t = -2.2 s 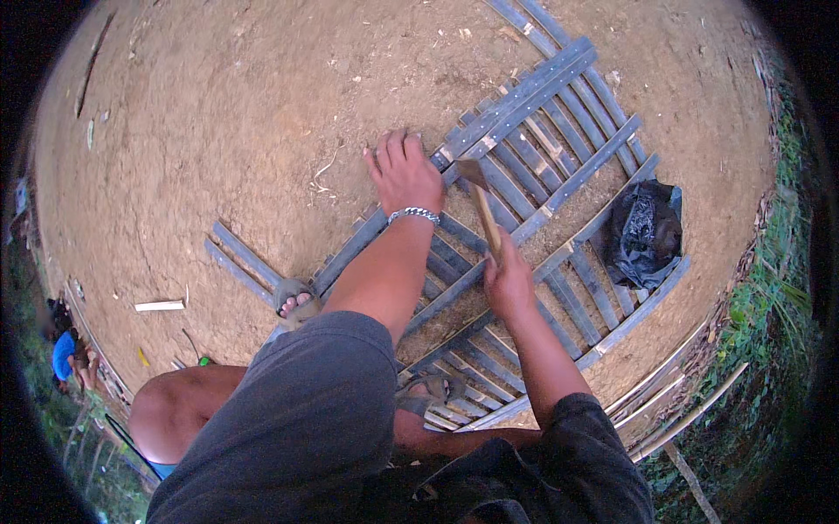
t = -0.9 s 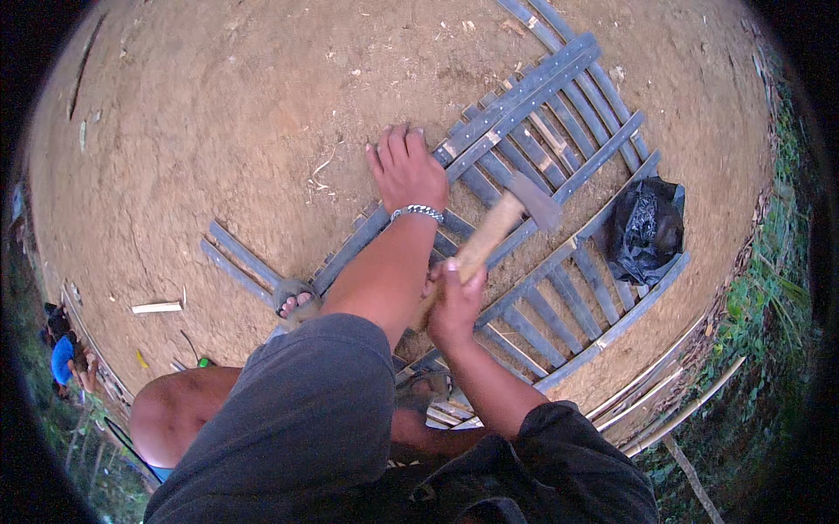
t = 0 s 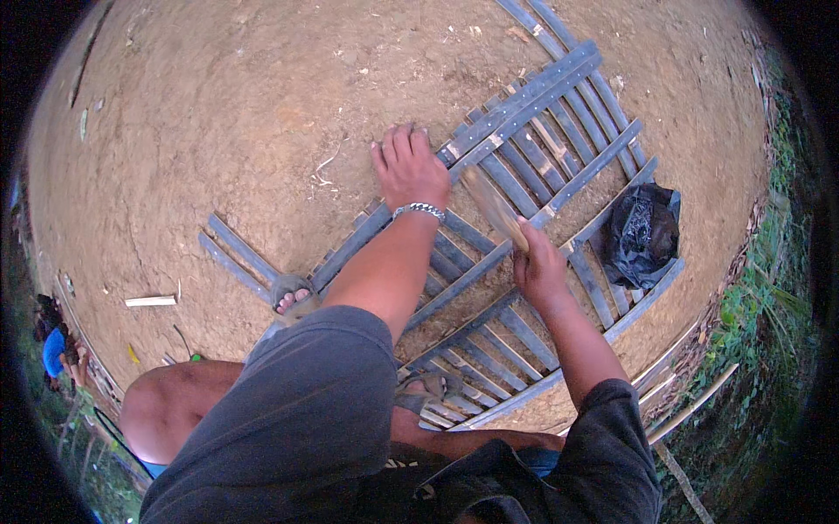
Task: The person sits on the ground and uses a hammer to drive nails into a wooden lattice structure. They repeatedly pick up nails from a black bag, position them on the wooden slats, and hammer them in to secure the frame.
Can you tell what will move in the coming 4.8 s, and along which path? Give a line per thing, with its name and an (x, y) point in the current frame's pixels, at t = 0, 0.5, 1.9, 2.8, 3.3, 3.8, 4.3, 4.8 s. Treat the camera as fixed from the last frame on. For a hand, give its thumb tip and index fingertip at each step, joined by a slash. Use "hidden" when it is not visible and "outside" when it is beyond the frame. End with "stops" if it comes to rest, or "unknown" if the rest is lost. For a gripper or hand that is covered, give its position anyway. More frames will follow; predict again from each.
wooden-handled hatchet hammer: (493, 206) (502, 193) (535, 205) (537, 368) (517, 400) (518, 379) (525, 306) (506, 292)
small metal nail: hidden hidden hidden hidden hidden (625, 192) (433, 158) (433, 143)
left hand: (427, 151)/(419, 133) (426, 152)/(419, 137) (427, 152)/(419, 134) (632, 219)/(632, 212) (624, 198)/(622, 192) (621, 201)/(619, 188) (433, 167)/(428, 154) (434, 143)/(429, 138)
right hand: (516, 250)/(517, 216) (526, 242)/(526, 207) (530, 243)/(542, 220) (509, 394)/(517, 385) (487, 423)/(495, 415) (492, 409)/(501, 397) (506, 348)/(517, 333) (490, 340)/(502, 320)

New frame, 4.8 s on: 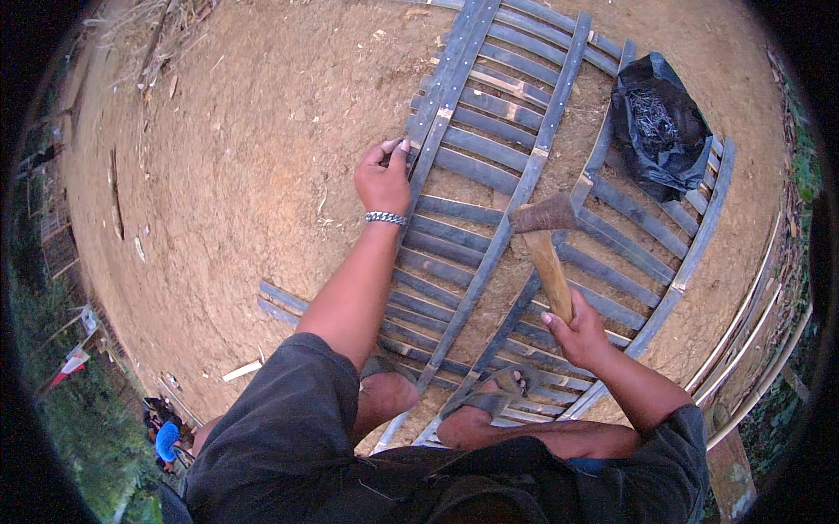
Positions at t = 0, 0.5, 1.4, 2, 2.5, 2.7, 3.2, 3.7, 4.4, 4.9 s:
wooden-handled hatchet hammer: (545, 258) (538, 240) (465, 160) (466, 161) (483, 159) (470, 152) (474, 159) (474, 160) (499, 106) (461, 135)
small metal nail: (404, 145) (407, 148) (420, 148) (421, 147) (423, 149) (426, 147) hidden hidden hidden hidden
left hand: (404, 145)/(400, 143) (407, 149)/(400, 147) (422, 153)/(415, 152) (421, 153)/(415, 153) (422, 155)/(416, 156) (425, 155)/(418, 155) (377, 149)/(355, 143) (383, 151)/(364, 140) stops
right hand: (544, 317)/(554, 290) (537, 301)/(547, 275) (493, 214)/(492, 175) (508, 209)/(498, 172) (505, 208)/(497, 169) (507, 205)/(502, 167) (499, 206)/(498, 168) (518, 207)/(506, 168) (507, 175)/(510, 139) (511, 176)/(505, 140)

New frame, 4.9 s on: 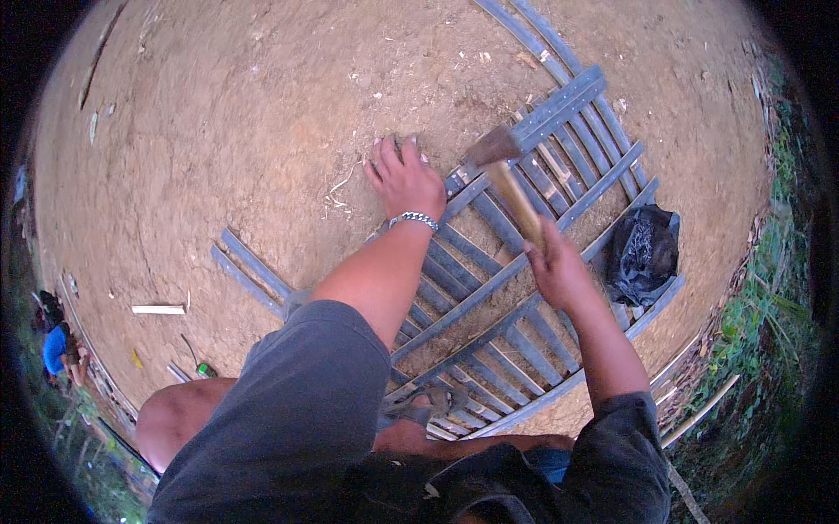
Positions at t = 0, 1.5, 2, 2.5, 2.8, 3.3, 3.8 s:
wooden-handled hatchet hammer: (509, 187) (574, 166) (575, 267) (564, 318) (542, 322) (547, 344) (553, 345)
left hand: (423, 156)/(408, 134) (421, 163)/(404, 142) (421, 152)/(407, 135) (370, 252)/(355, 234) (419, 319)/(414, 298) (395, 184)/(375, 169) (423, 201)/(394, 183)
right hand: (532, 242)/(541, 211) (546, 231)/(563, 196) (570, 314)/(584, 288) (550, 353)/(562, 339) (518, 352)/(532, 345) (527, 346)/(541, 340) (484, 271)/(499, 262)

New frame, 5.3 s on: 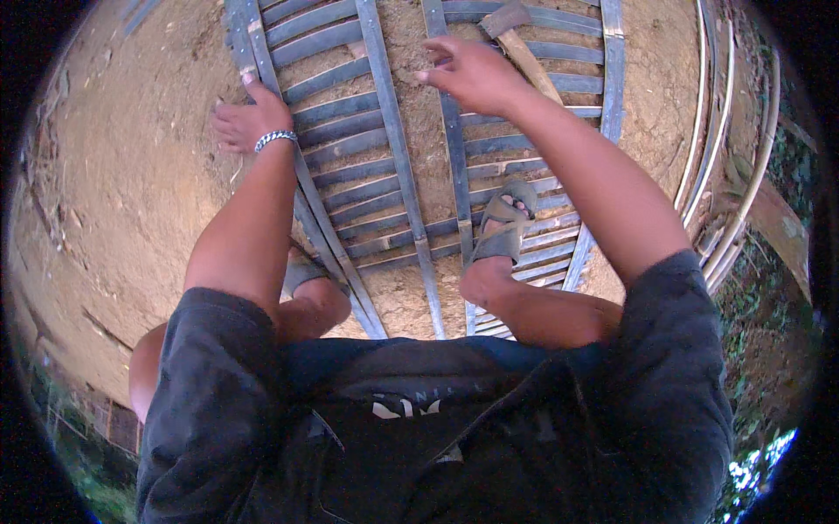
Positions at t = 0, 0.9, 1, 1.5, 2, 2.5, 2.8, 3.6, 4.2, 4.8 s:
short gray bamboo slat: (328, 80) (328, 80) (328, 80) (328, 80) (332, 85) (322, 74) (316, 71) (294, 71) (260, 16) (260, 16)
left hand: (251, 74)/(216, 106) (261, 79)/(228, 106) (261, 80)/(227, 106) (267, 83)/(235, 103) (288, 116)/(260, 120) (275, 109)/(253, 105) (273, 106)/(253, 103) (273, 108)/(248, 106) (419, 128)/(423, 109) (310, 49)/(280, 16)
right hand: (421, 76)/(431, 43) (611, 110)/(609, 87) (597, 92)/(595, 72) (417, 110)/(419, 82) (387, 75)/(402, 49) (387, 70)/(406, 40) (384, 69)/(403, 40) (401, 79)/(412, 46) (454, 34)/(464, 10) (627, 71)/(636, 47)

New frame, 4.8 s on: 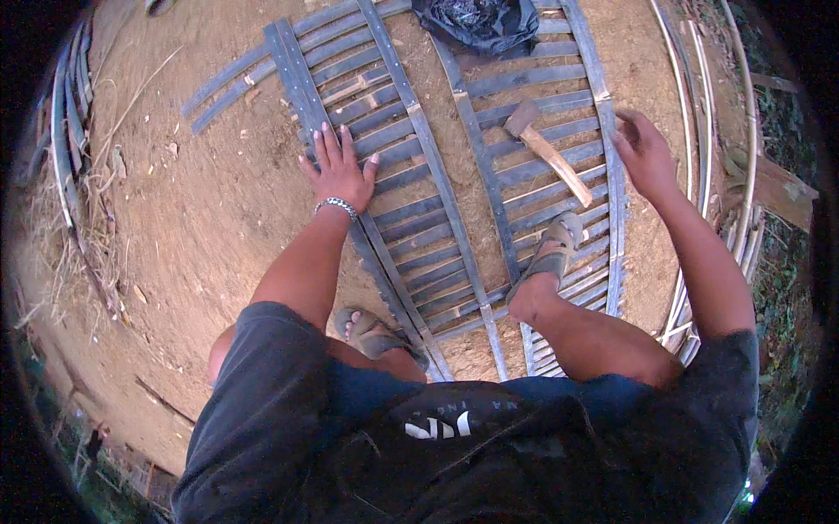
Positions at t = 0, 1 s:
right hand: (617, 137)/(620, 113) (623, 215)/(627, 192)

